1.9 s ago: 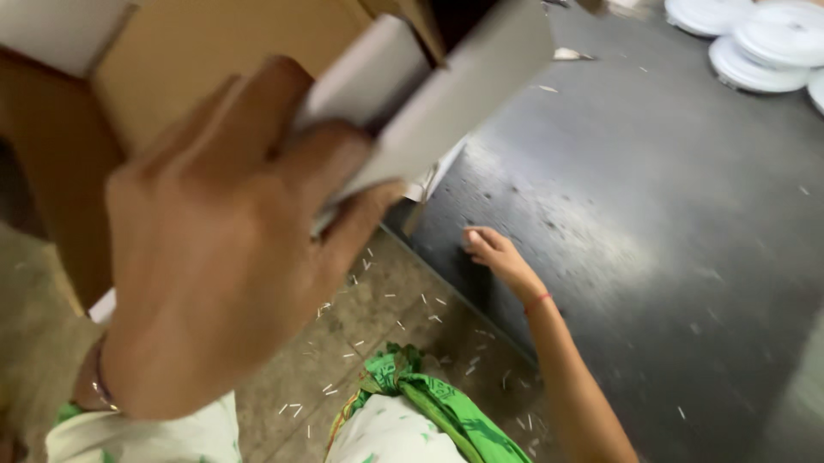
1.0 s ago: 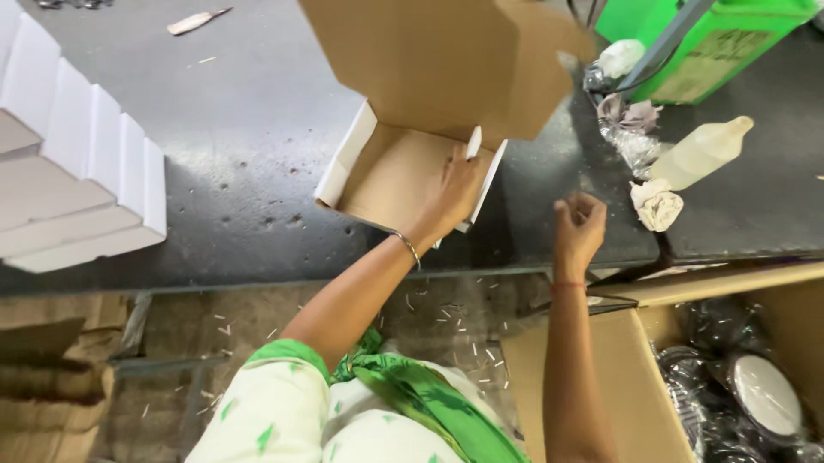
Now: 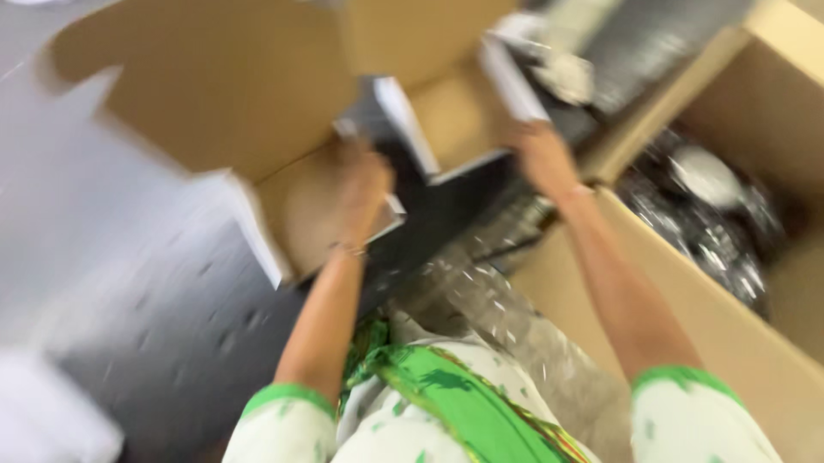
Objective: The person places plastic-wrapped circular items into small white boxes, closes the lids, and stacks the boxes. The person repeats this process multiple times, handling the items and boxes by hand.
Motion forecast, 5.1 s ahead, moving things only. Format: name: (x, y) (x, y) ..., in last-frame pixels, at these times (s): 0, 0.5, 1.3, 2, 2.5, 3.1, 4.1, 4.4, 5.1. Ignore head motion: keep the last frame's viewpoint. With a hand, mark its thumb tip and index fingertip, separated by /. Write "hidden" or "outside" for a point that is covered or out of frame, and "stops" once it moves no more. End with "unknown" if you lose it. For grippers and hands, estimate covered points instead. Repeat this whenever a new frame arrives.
white cardboard box: (315, 206) (331, 197) (331, 197) (331, 197) (331, 197) (331, 197) (331, 197) (331, 197) (312, 220)
plastic-wrapped black disc: (706, 177) (706, 177) (739, 145) (318, 200) stops
plastic-wrapped black disc: hidden hidden hidden hidden (646, 253) (638, 244) (483, 86) (453, 114) (453, 114)
left hand: (383, 169)/(362, 135) (339, 187)/(300, 157) (390, 277)/(368, 249) (288, 296)/(259, 281) (247, 304)/(226, 285) (346, 259)/(346, 247) (276, 253)/(264, 233) (210, 184)/(119, 171) (211, 152)/(151, 134)
right hand: (521, 141)/(505, 138) (679, 192)/(695, 176) (770, 148)/(762, 150) (379, 145)/(366, 136) (676, 168)/(673, 169) (637, 234)/(652, 230) (519, 54)/(525, 27) (450, 54)/(450, 25) (314, 86)/(321, 64)

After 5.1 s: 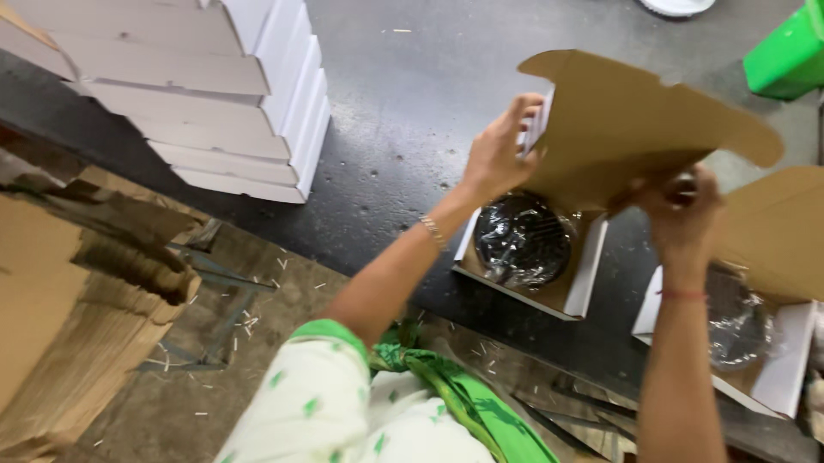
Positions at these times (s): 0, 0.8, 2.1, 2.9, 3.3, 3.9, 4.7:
white cardboard box: (530, 244) (527, 239) (582, 161) (584, 164) (579, 163) (445, 107) (412, 123)
white cardboard box: (727, 334) (727, 334) (727, 334) (727, 334) (727, 334) (721, 320) (579, 272)
left hand: (544, 144)/(542, 103) (461, 284)/(469, 245) (545, 69)/(531, 83) (511, 144)/(541, 93) (516, 132)/(521, 122) (439, 150)/(453, 117) (570, 139)/(566, 122)
right hand: (644, 185)/(669, 181) (551, 330)/(570, 285) (698, 134)/(693, 140) (663, 198)/(692, 151) (662, 190)/(661, 176) (622, 311)/(658, 289) (731, 225)/(763, 219)

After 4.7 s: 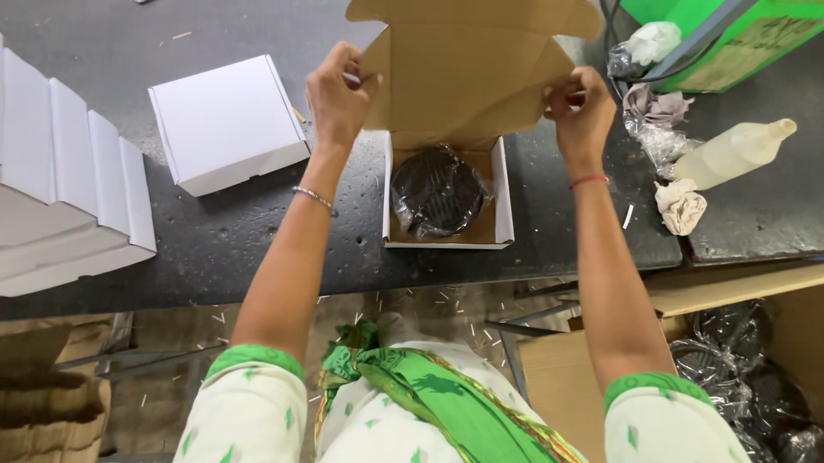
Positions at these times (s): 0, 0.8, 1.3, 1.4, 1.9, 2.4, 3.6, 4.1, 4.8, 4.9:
white cardboard box: (447, 190) (447, 197) (445, 185) (445, 173) (454, 97) (453, 96) (451, 98) (450, 97) (449, 88) (448, 86)
left hand: (380, 74)/(367, 59) (390, 224)/(391, 213) (400, 246)/(394, 211) (391, 213)/(382, 174) (387, 82)/(376, 67) (386, 14)/(379, 32) (386, 48)/(383, 31) (382, 47)/(383, 31) (384, 102)/(382, 71) (384, 101)/(381, 84)
right hand: (548, 90)/(566, 73) (518, 231)/(509, 206) (504, 250)/(506, 200) (516, 216)/(517, 171) (541, 98)/(544, 62) (549, 46)/(548, 44) (541, 65)/(543, 46) (542, 64)/(544, 44) (525, 115)/(530, 75) (527, 115)/(528, 87)

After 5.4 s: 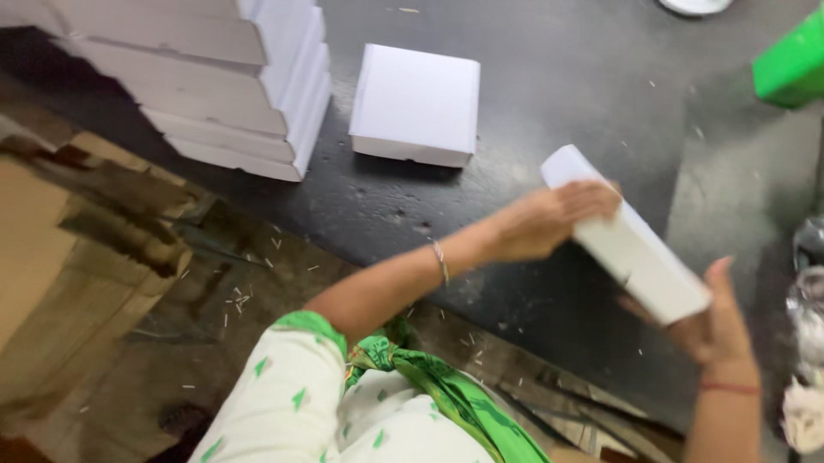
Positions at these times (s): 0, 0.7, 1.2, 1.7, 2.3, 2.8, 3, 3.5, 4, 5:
white cardboard box: (416, 103) (417, 142) (371, 173) (371, 173) (371, 173) (371, 173) (371, 173) (371, 173) (371, 173) (388, 171)
white cardboard box: (624, 235) (433, 75) (372, 116) (372, 116) (372, 116) (372, 116) (372, 116) (372, 116) (372, 116) (389, 104)
white cardboard box: hidden hidden hidden outside outside outside outside (2, 373) (559, 329) (675, 258)
white cardboard box: hidden hidden hidden hidden (137, 45) outside outside (208, 314) (319, 301) (601, 269)
white cardboard box: hidden hidden hidden hidden (213, 82) (236, 159) (247, 192) (274, 284) (376, 288) (579, 295)
left hand: (570, 227)/(608, 214) (385, 98)/(370, 98) (317, 196)/(295, 189) (98, 133)/(68, 121) (115, 28)/(111, 30) outside outside (166, 335)/(153, 326) (483, 287)/(480, 269) (467, 176)/(466, 156)
right hand: (723, 263)/(658, 263) (487, 107)/(489, 102) (461, 133)/(455, 128) (86, 140)/(68, 110) (120, 26)/(128, 2) outside outside outside (547, 420)/(563, 400) (505, 207)/(504, 188)

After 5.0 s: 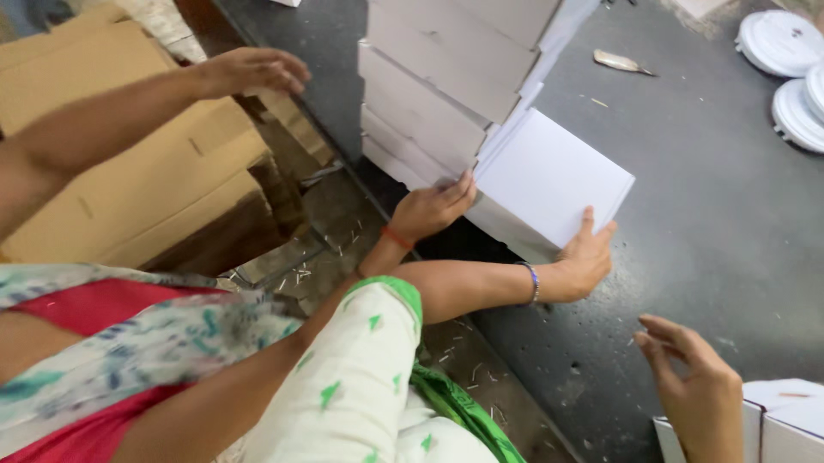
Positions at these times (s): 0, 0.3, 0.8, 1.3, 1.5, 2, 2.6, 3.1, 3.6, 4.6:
white cardboard box: (788, 418) (788, 418) (788, 418) outside outside outside outside outside stops
white cardboard box: (749, 431) (749, 431) (749, 431) outside (722, 422) (652, 304) (621, 306) stops
left hand: (588, 273)/(595, 253) (580, 270)/(579, 259) (802, 373)/(786, 341) (752, 408)/(744, 357) (681, 347)/(699, 317) (661, 320)/(699, 283) (633, 356)/(632, 333) (595, 424)/(612, 410) outside (772, 379)/(765, 352)
right hand: (642, 335)/(648, 316) (608, 417)/(619, 395) outside outside outside outside outside outside outside outside

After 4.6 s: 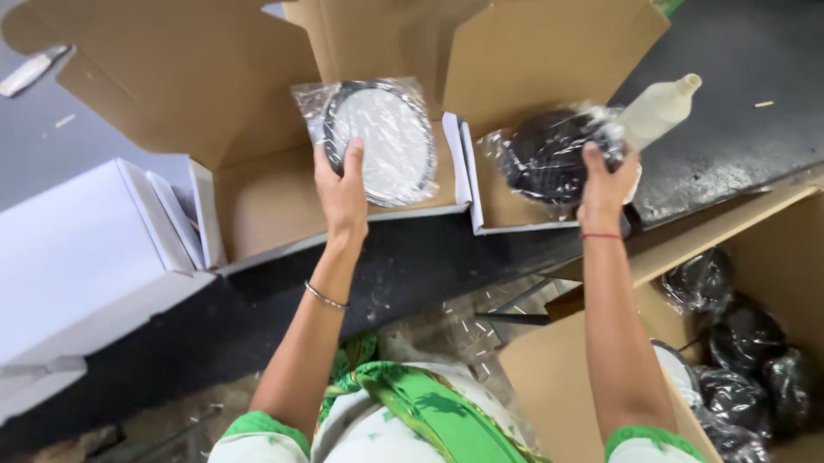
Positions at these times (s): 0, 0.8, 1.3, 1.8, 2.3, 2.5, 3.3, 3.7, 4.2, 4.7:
white cardboard box: (142, 309) (142, 309) (142, 309) (142, 309) (142, 309) (142, 309) (65, 318) (24, 321) stops
white cardboard box: (84, 251) (84, 251) (84, 251) (84, 251) (84, 251) (71, 253) (5, 259) outside stops
white cardboard box: (264, 206) (264, 206) (264, 206) (264, 206) (264, 206) (285, 190) (289, 205) (272, 224) (270, 217) (282, 217)
plastic-wrapped black disc: (558, 157) (524, 169) stops
plastic-wrapped black disc: (377, 141) (406, 159) stops
plastic-wrapped black disc: (669, 376) (669, 376) (656, 383) (680, 251) (223, 201) (234, 204) (233, 217) (233, 217) (233, 217) hidden
left hand: (358, 141)/(346, 128) (431, 197)/(426, 181) (497, 267)/(500, 246) (416, 254)/(414, 238) (224, 236)/(182, 207) (217, 241)/(174, 209) (200, 258)/(120, 215) (143, 183)/(59, 162) (197, 249)/(199, 223) (271, 303)/(237, 265)
right hand: (592, 140)/(621, 131) (706, 353)/(711, 352) (650, 361)/(651, 351) (650, 231)/(665, 197) (304, 205)/(275, 181) (299, 233)/(301, 212) (287, 272)/(279, 262) (302, 122)/(313, 81) (337, 175)/(317, 162) (367, 246)/(337, 208)

